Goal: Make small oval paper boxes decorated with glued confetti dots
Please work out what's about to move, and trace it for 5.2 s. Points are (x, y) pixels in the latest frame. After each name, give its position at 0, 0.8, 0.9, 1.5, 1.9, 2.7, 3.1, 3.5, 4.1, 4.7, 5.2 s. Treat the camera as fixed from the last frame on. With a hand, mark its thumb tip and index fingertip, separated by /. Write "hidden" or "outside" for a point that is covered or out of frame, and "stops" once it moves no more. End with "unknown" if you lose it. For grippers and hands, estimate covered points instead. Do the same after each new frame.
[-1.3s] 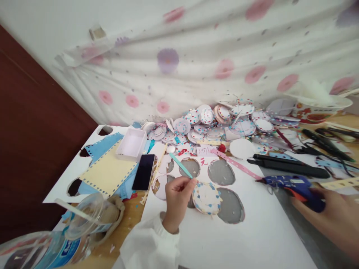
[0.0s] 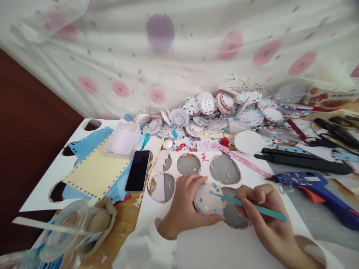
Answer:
teal tweezers: (250, 205) (242, 206) (243, 206) (242, 202) (241, 201) (239, 197) (236, 194) (239, 199) (240, 205) (242, 201) (236, 196)
left hand: (225, 222)/(209, 179) (226, 219)/(211, 183) (226, 219)/(211, 184) (229, 225)/(212, 184) (228, 225)/(212, 184) (226, 225)/(210, 182) (222, 215)/(206, 180) (221, 212)/(206, 180) (222, 212)/(206, 180) (222, 216)/(207, 180) (224, 222)/(208, 182)
right hand: (245, 196)/(259, 205) (238, 197)/(251, 206) (239, 198)/(250, 207) (237, 193)/(248, 202) (238, 193)/(248, 202) (240, 193)/(246, 200) (235, 191)/(234, 195) (235, 196)/(239, 205) (239, 199)/(244, 203) (241, 197)/(247, 200) (238, 190)/(245, 195)

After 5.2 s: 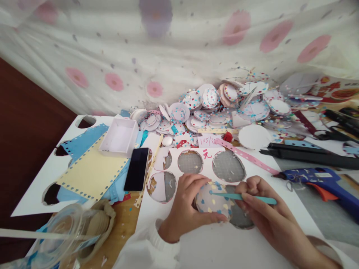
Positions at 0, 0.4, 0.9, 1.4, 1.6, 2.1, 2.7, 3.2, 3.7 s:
teal tweezers: (244, 197) (241, 201) (245, 203) (258, 206) (266, 204) (290, 213) (321, 211) outside outside
oval paper box with confetti dots: (213, 200) (213, 200) (211, 197) (210, 196) (210, 195) (210, 197) (202, 193) (255, 261) (238, 219)
left hand: (230, 225)/(212, 182) (230, 223)/(213, 182) (227, 215)/(212, 180) (227, 215)/(209, 179) (227, 216)/(209, 179) (223, 213)/(207, 178) (181, 180)/(195, 174) (230, 245)/(237, 215) (246, 244)/(209, 177)
right hand: (245, 191)/(253, 195) (241, 192)/(251, 200) (243, 196)/(254, 204) (253, 197)/(266, 205) (260, 195)/(277, 205) (284, 203)/(301, 209) (307, 231)/(303, 211) (243, 258)/(250, 214) (246, 233)/(245, 193)

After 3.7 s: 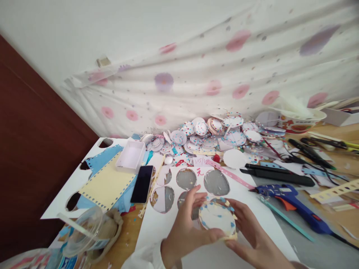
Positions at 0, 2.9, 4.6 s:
oval paper box with confetti dots: (218, 218) (165, 174) (165, 174)
white card sheet with oval cutouts and red writing: (210, 215) (216, 221) (214, 214)
black marker with red ink: (266, 168) (266, 168) (248, 224)
left hand: (220, 233)/(199, 187) outside/(214, 209) (220, 229)/(219, 218)
right hand: (226, 233)/(227, 203) (294, 196)/(291, 198) (249, 229)/(232, 217)

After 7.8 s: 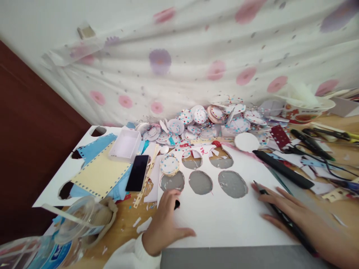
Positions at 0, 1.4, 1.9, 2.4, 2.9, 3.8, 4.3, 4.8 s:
black marker with red ink: (285, 219) (229, 209) (207, 198) (200, 200) (193, 203) (194, 209) (191, 214) (190, 217)
black marker cap: (176, 204) (166, 182) (161, 181) (157, 179) (157, 180) (159, 182) stops
left hand: (197, 233)/(183, 202) (162, 171)/(167, 190) (159, 169)/(161, 187) (156, 169)/(157, 187) (157, 169)/(157, 186) (161, 172)/(157, 188) stops
right hand: (267, 214)/(257, 200) (206, 194)/(208, 199) (187, 191)/(190, 192) (181, 189)/(190, 198) (181, 192)/(187, 204) (183, 195)/(189, 207) (177, 202)/(181, 209) (174, 209)/(180, 219)

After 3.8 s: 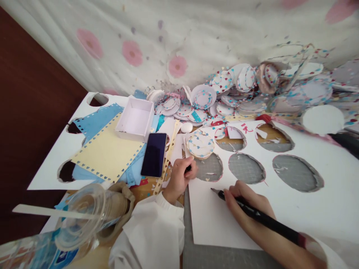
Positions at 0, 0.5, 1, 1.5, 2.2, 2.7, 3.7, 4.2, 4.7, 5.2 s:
black marker with red ink: (258, 215) (248, 219) (245, 222) (253, 214) (262, 204) (268, 189) (257, 191) (327, 213) outside (349, 209)
right hand: (233, 191)/(242, 209) (219, 198)/(228, 209) (214, 206)/(225, 221) unknown

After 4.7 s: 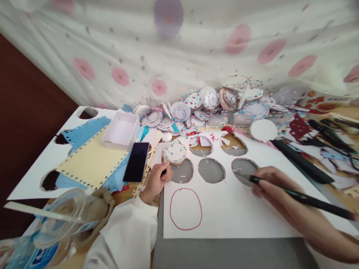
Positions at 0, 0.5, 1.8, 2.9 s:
black marker with red ink: (297, 197) (272, 197) (262, 205) (261, 211)
right hand: (275, 176)/(268, 179) (240, 183)/(254, 193) (231, 189)/(243, 198) (235, 211)/(254, 215)

